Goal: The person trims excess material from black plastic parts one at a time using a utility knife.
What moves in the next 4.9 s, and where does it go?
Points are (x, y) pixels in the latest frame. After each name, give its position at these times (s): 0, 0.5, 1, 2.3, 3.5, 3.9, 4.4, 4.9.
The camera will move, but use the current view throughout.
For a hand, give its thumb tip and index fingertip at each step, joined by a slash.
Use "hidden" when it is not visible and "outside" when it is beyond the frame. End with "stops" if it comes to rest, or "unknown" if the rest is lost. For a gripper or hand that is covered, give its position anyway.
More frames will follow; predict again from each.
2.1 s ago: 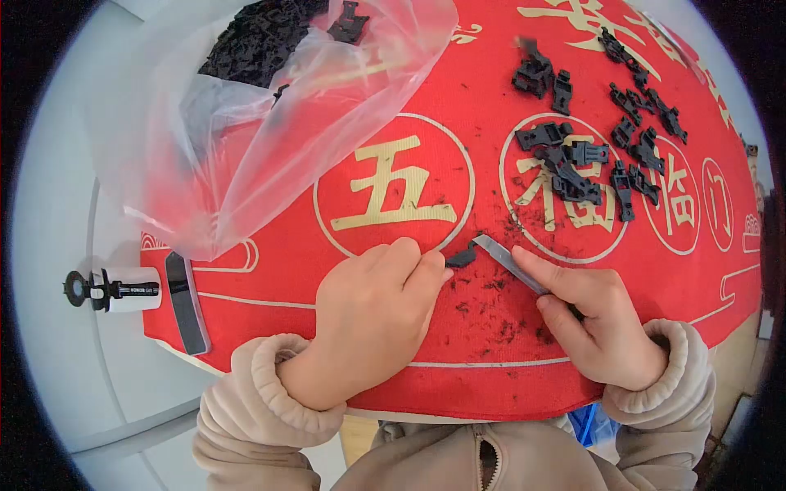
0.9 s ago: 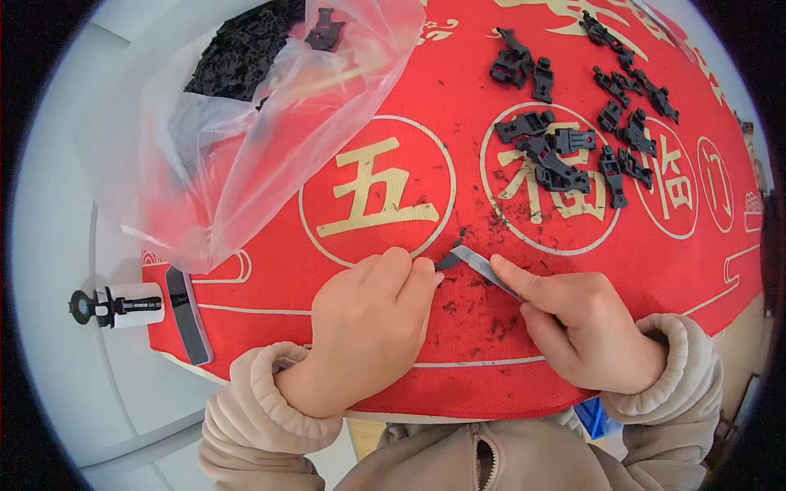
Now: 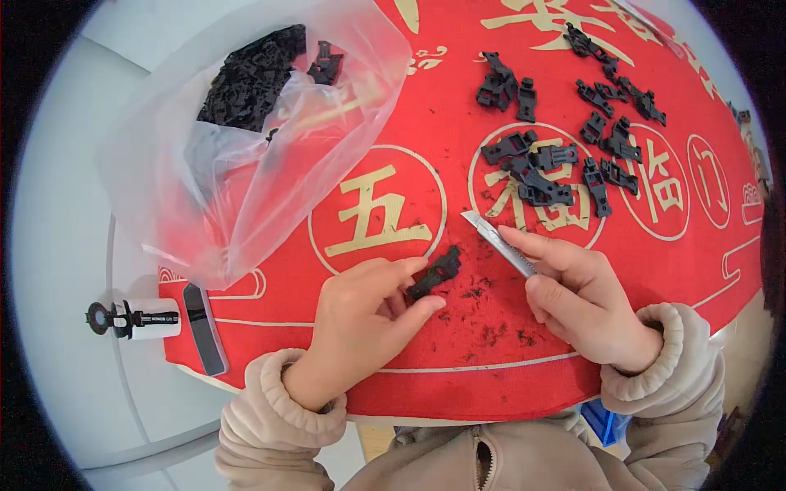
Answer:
black plastic part: (434, 275) (452, 305) (458, 318) (437, 264) (441, 250) stops
silver utility knife: (508, 252) (523, 235) (521, 237) (497, 258) (497, 269) (497, 269) (498, 268) (511, 254)
left hand: (428, 299)/(423, 266) (429, 305)/(427, 280) (430, 319)/(434, 287) (431, 281)/(421, 271) (436, 268)/(428, 250) stops
right hand: (532, 286)/(501, 230) (542, 271)/(516, 210) (541, 274)/(515, 211) (531, 311)/(501, 248) (521, 317)/(492, 249) (522, 319)/(491, 252) (520, 319)/(494, 252) (525, 307)/(509, 244)

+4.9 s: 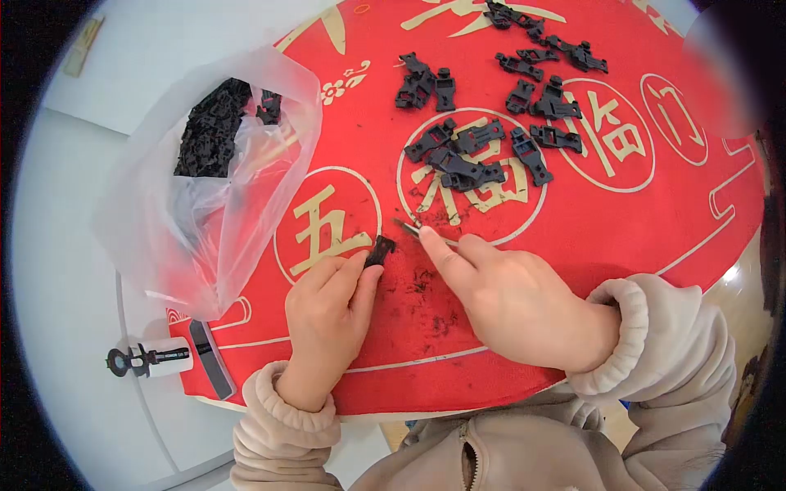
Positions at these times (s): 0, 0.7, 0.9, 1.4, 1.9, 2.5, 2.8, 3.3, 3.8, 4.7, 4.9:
black plastic part: (377, 255) (372, 266) (373, 266) (374, 263) (415, 332) stops
silver utility knife: (442, 243) (441, 230) (445, 222) (440, 225) (450, 291) (447, 304) (447, 307) (451, 308) (454, 299) stops
left hand: (377, 272)/(365, 254) (375, 287)/(361, 252) (373, 286)/(359, 255) (370, 285)/(359, 255) (396, 336)/(403, 320) stops
right hand: (470, 293)/(436, 234) (474, 262)/(435, 209) (478, 259)/(440, 206) (472, 259)/(436, 204) (451, 290)/(451, 284) (445, 304)/(471, 296) (446, 312)/(472, 299) (444, 319)/(479, 300) (453, 321)/(477, 293) stops

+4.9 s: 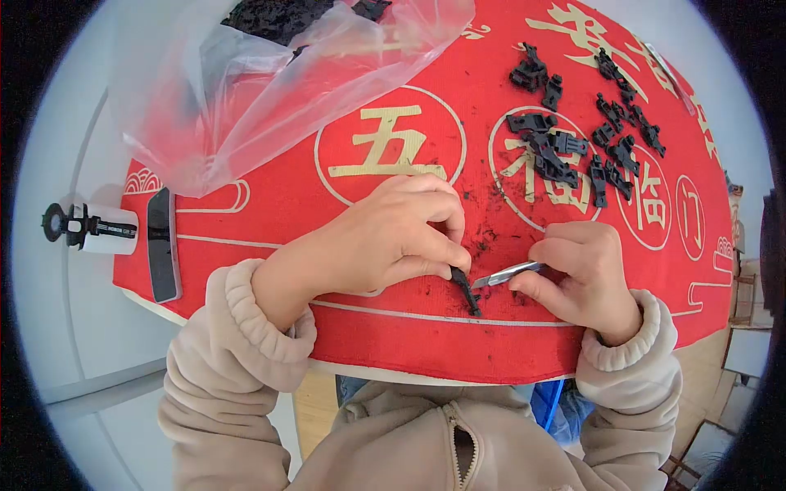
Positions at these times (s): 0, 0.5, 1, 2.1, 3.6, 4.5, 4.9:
silver utility knife: (519, 270) (515, 269) (515, 269) (513, 274) (516, 274) (515, 281) (515, 289)
right hand: (512, 287)/(543, 271) (510, 285)/(542, 273) (509, 283)/(544, 272) (513, 287)/(550, 279) (515, 289)/(548, 276) (516, 295)/(548, 286) (517, 302)/(549, 291)

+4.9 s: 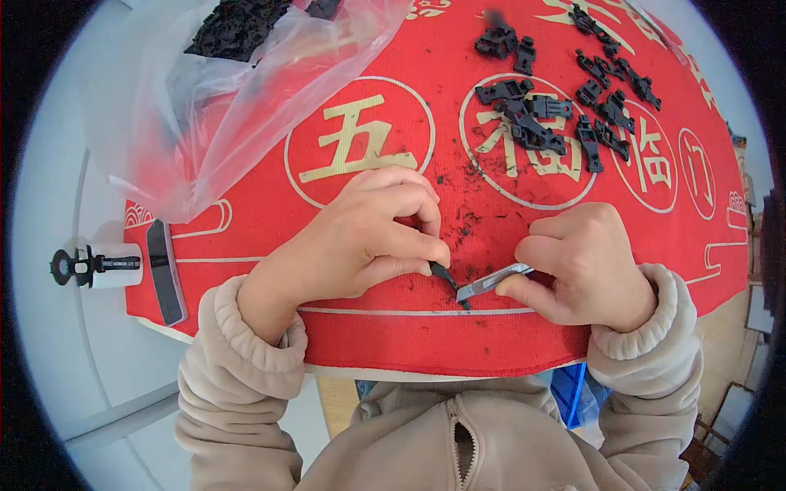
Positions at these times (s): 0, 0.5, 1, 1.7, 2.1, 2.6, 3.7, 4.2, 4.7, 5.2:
black plastic part: (450, 281) (459, 262) (425, 197) (423, 189) (443, 254) (442, 262) stops
silver utility knife: (505, 275) (535, 211) (535, 170) (559, 158) (568, 193) (498, 241) (493, 246) stops
left hand: (421, 279)/(437, 264) (427, 270)/(438, 253) (400, 210)/(410, 182) (394, 205)/(409, 176) (416, 241)/(432, 222) (421, 245)/(421, 237) (425, 249)/(441, 231) unknown
right hand: (508, 289)/(543, 273) (536, 224)/(546, 212) (577, 194)/(548, 170) (582, 188)/(562, 147) (566, 204)/(560, 196) (488, 257)/(527, 246) (484, 263)/(527, 253) (486, 273)/(530, 261) (488, 267)/(525, 254) (489, 271)/(532, 261)

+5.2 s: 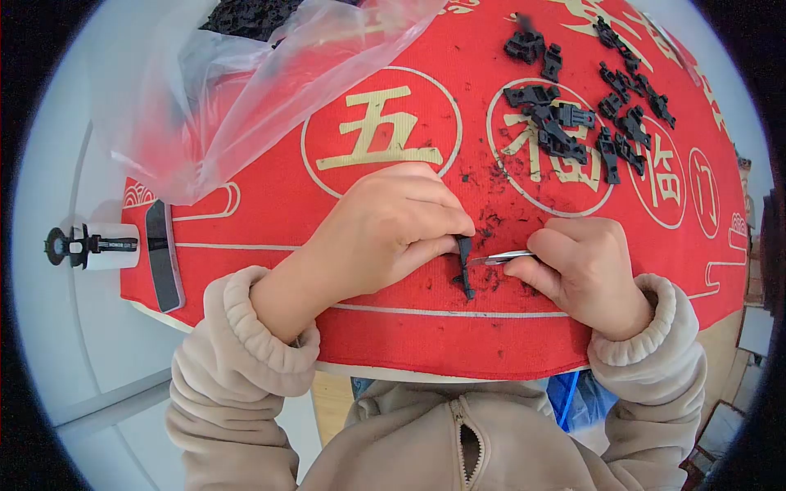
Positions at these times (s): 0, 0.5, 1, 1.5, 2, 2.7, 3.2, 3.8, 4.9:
black plastic part: (464, 265) (463, 264) (464, 265) (465, 265) (464, 266) (464, 265) (464, 265) (470, 276) (498, 280)
silver utility knife: (516, 255) (514, 261) (512, 274) (514, 262) (513, 266) (513, 268) (513, 275) (517, 289) (532, 255)
left hand: (444, 247)/(466, 229) (444, 247)/(465, 229) (443, 247)/(464, 228) (444, 247)/(466, 228) (444, 249)/(465, 230) (443, 247)/(464, 229) (444, 249)/(465, 230) (446, 259)/(472, 246) (479, 289)/(488, 277)
right hand: (509, 274)/(552, 267) (509, 279)/(550, 270) (506, 292)/(550, 280) (509, 281)/(550, 271) (507, 285)/(550, 276) (506, 286)/(551, 277) (506, 294)/(550, 283) (513, 301)/(554, 293) (531, 273)/(534, 272)

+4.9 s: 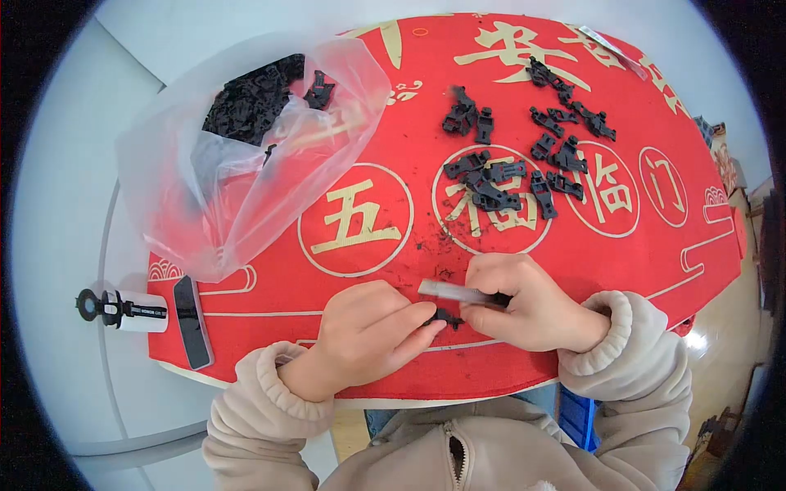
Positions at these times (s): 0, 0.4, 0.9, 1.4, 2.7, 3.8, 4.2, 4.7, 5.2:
black plastic part: (442, 317) (435, 300) (435, 298) (444, 287) (446, 291) (425, 272) stops
silver utility knife: (469, 295) (486, 257) (488, 254) (492, 256) (491, 254) (463, 252) (452, 268) stops
left hand: (432, 326)/(429, 315) (424, 299)/(419, 287) (415, 282)/(415, 281) (423, 294)/(419, 279) (433, 314)/(417, 299) (423, 294)/(412, 267) (420, 294)/(415, 269) stops
right hand: (469, 308)/(474, 307) (469, 285)/(468, 291) (468, 280)/(467, 283) (473, 274)/(465, 279) (476, 263)/(464, 281) (495, 295)/(474, 251) (498, 315)/(466, 273) (493, 317)/(461, 272) (482, 316)/(464, 275)

